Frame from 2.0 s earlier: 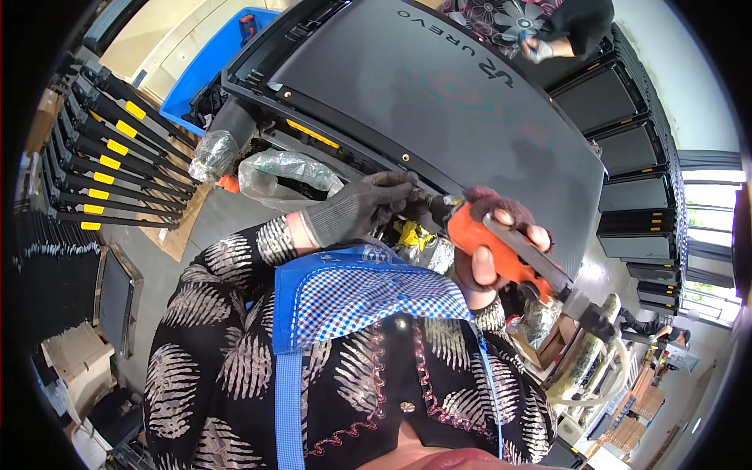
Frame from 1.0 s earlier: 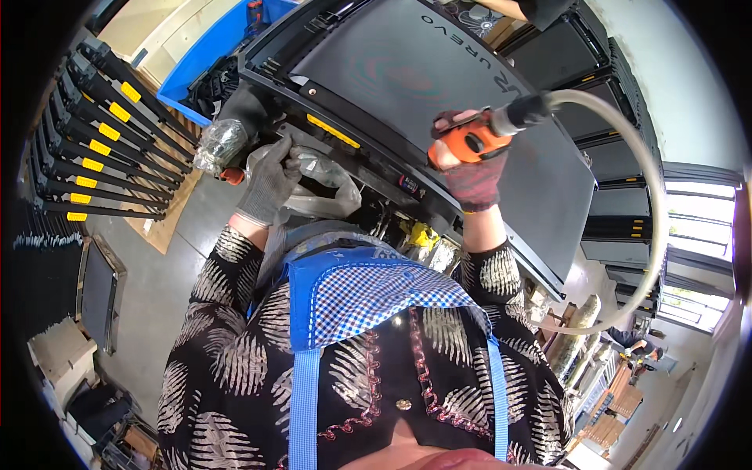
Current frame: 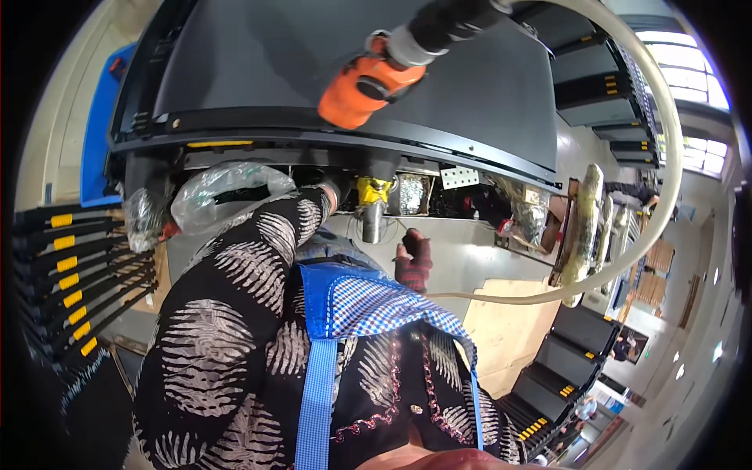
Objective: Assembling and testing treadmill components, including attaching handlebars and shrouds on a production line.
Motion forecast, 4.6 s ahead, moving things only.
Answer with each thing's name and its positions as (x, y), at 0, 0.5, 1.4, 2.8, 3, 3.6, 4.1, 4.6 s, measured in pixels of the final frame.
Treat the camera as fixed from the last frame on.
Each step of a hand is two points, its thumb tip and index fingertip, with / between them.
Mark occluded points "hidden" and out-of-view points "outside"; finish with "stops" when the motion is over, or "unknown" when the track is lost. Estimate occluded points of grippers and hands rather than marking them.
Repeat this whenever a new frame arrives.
metal socket wrench: hidden hidden (270, 212) (349, 192) (339, 184) (304, 210) (323, 190) (326, 191)
left hand: (356, 179)/(357, 178) (322, 184)/(318, 179) (278, 192)/(293, 191) (338, 190)/(333, 194) (336, 182)/(323, 173) (321, 169)/(331, 198) (322, 139)/(325, 149) (337, 138)/(339, 129)
right hand: (402, 244)/(413, 232) (373, 223)/(374, 211) (342, 189)/(339, 185) (371, 196)/(361, 188) (366, 195)/(356, 190) (326, 169)/(326, 159) (325, 158)/(326, 126) (347, 156)/(358, 124)

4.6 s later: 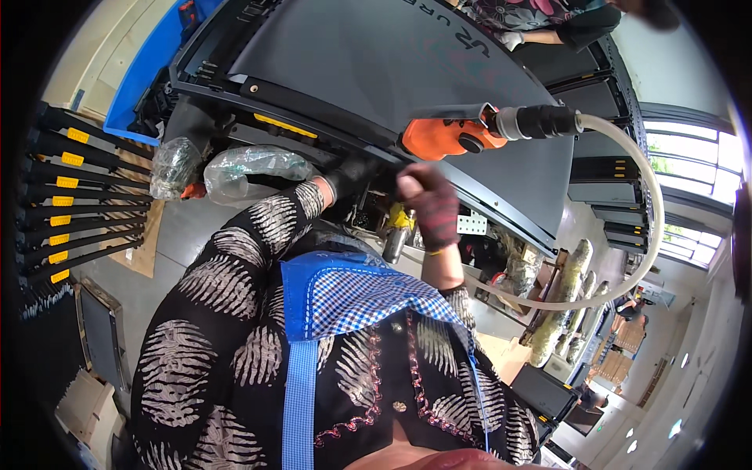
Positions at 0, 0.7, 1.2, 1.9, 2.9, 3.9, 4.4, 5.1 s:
orange pneumatic screwdriver: (452, 136) (463, 134) (463, 131) (464, 116) (496, 379) (561, 317) (564, 316) (591, 241)
metal socket wrench: (356, 204) (358, 201) (355, 203) (368, 174) hidden hidden hidden hidden
left hand: (382, 160)/(384, 152) (378, 164)/(382, 150) (371, 167)/(374, 154) (362, 187)/(361, 182) (373, 199)/(383, 200) (514, 251)/(510, 260) (532, 247)/(526, 256) (519, 251)/(520, 246)
right hand: (398, 180)/(412, 155) (427, 129)/(451, 98) (431, 124)/(453, 99) (437, 112)/(459, 77) (493, 384)/(524, 378) (550, 322)/(576, 310) (558, 317)/(578, 305) (587, 230)/(599, 223)

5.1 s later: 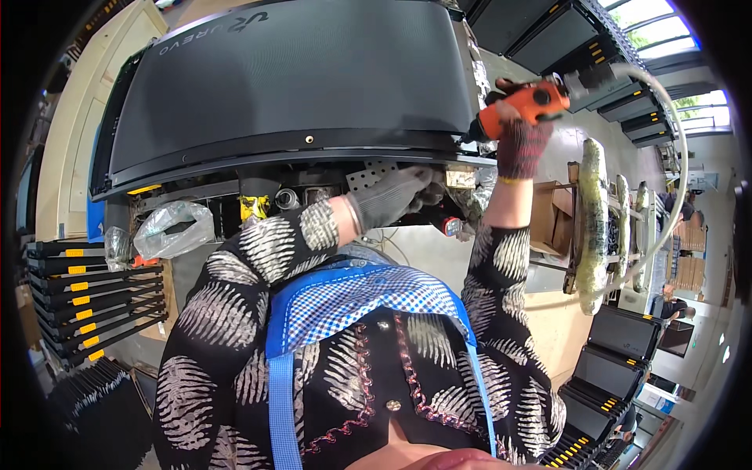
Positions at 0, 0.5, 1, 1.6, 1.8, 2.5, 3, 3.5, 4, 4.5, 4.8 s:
orange pneumatic screwdriver: (523, 108) (516, 108) (519, 105) (459, 193) (443, 197) (378, 136) (338, 81) (341, 81) (187, 211) (135, 246) (113, 227)
left hand: (430, 181)/(437, 174) (330, 195)/(338, 191) (315, 191)/(328, 190) (327, 192)/(344, 193) (328, 196)/(344, 194) (307, 134)/(325, 128) (277, 201)/(283, 190) (200, 212)/(213, 214) (185, 210)/(204, 214) (163, 229)/(182, 226) (142, 218)/(159, 216)
right hand: (502, 95)/(520, 76) (493, 100)/(504, 88) (502, 100)/(514, 81) (451, 213)/(482, 151) (430, 217)/(456, 152) (342, 145)/(364, 92) (295, 93)/(312, 59) (308, 84)/(323, 58) (192, 228)/(183, 171) (135, 258)/(129, 210) (110, 242)/(101, 203)

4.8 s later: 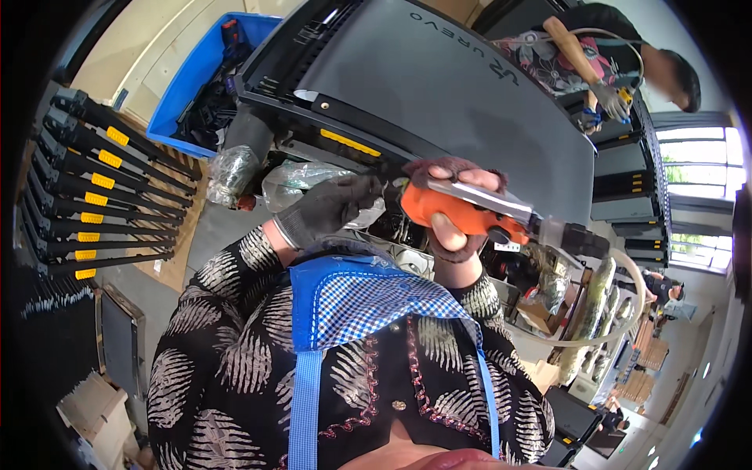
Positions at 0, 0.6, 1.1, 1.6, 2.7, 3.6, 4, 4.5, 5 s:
orange pneumatic screwdriver: (464, 211) (373, 64) (354, 41) (350, 44) (477, 286) (471, 278) stops
left hand: (365, 181)/(379, 190) (352, 138)/(353, 128) (378, 166)/(391, 138) (375, 164)/(390, 138) (402, 150)/(436, 136) (390, 139)/(396, 98) (439, 209)/(449, 180) (549, 333)/(565, 323) (497, 414)/(497, 414)
right hand: (432, 218)/(465, 175) (334, 72)/(348, 40) (318, 57)/(324, 38) (319, 61)/(319, 39) (485, 281)/(488, 282) (377, 355)/(380, 346) (386, 458)/(385, 458) (372, 460)/(368, 458) (363, 448)/(359, 444)

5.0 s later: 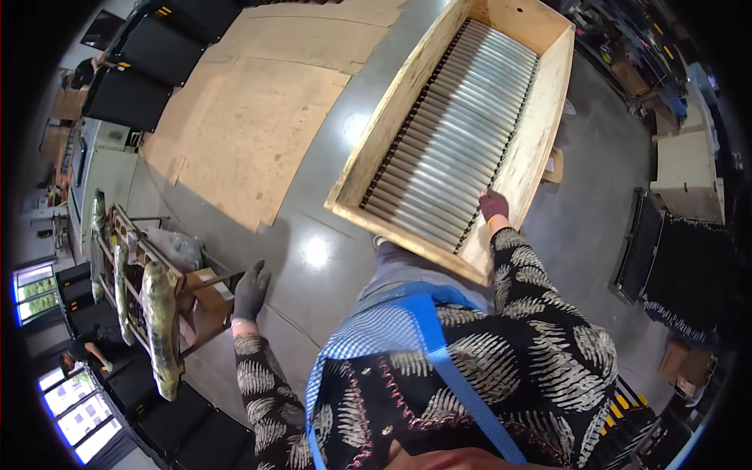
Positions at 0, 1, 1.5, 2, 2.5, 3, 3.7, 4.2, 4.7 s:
silver metal roller: hidden (473, 122) (455, 148) (433, 135) (225, 170) (159, 376) outside outside outside
left hand: (271, 278)/(266, 264) (226, 361)/(219, 360) (256, 326)/(253, 327) (287, 357)/(284, 357) (305, 457)/outside (296, 465)/(305, 468) outside outside outside
right hand: (478, 192)/(479, 194) (501, 139)/(507, 132) (444, 187)/(441, 190) (434, 123)/(430, 123) (225, 181)/(223, 175) (164, 377)/(167, 377) (236, 468)/(234, 469) outside outside

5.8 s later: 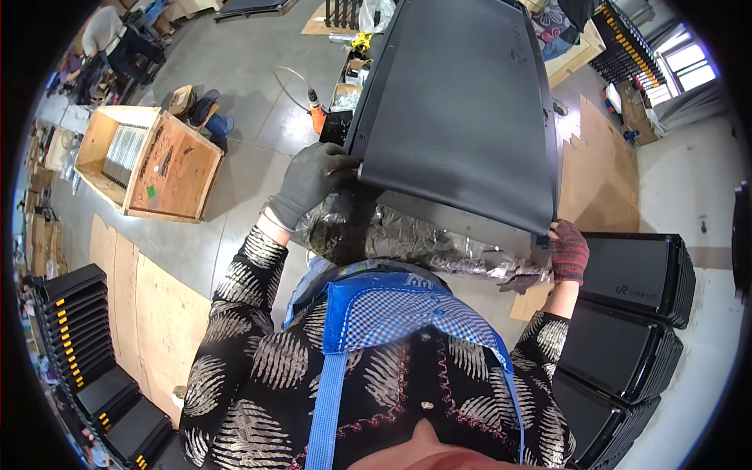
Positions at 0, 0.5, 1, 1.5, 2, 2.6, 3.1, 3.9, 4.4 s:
long black bolt: hidden hidden hidden hidden hidden (306, 155) (266, 199) (238, 183) (239, 182)
left hand: (350, 170)/(352, 156) (307, 165)/(312, 155) (349, 165)/(347, 165) (357, 177)/(356, 174) (346, 170)/(350, 164) (301, 152)/(317, 156) (260, 216)/(277, 218) (237, 186)/(252, 185) (239, 185)/(251, 182)
right hand: (552, 233)/(556, 222) (553, 233)/(558, 227) (444, 275)/(456, 262) (373, 264)/(383, 272) (374, 265)/(380, 275) (344, 224)/(353, 220) (272, 198)/(275, 193) (281, 110)/(287, 107) (367, 101)/(373, 102)

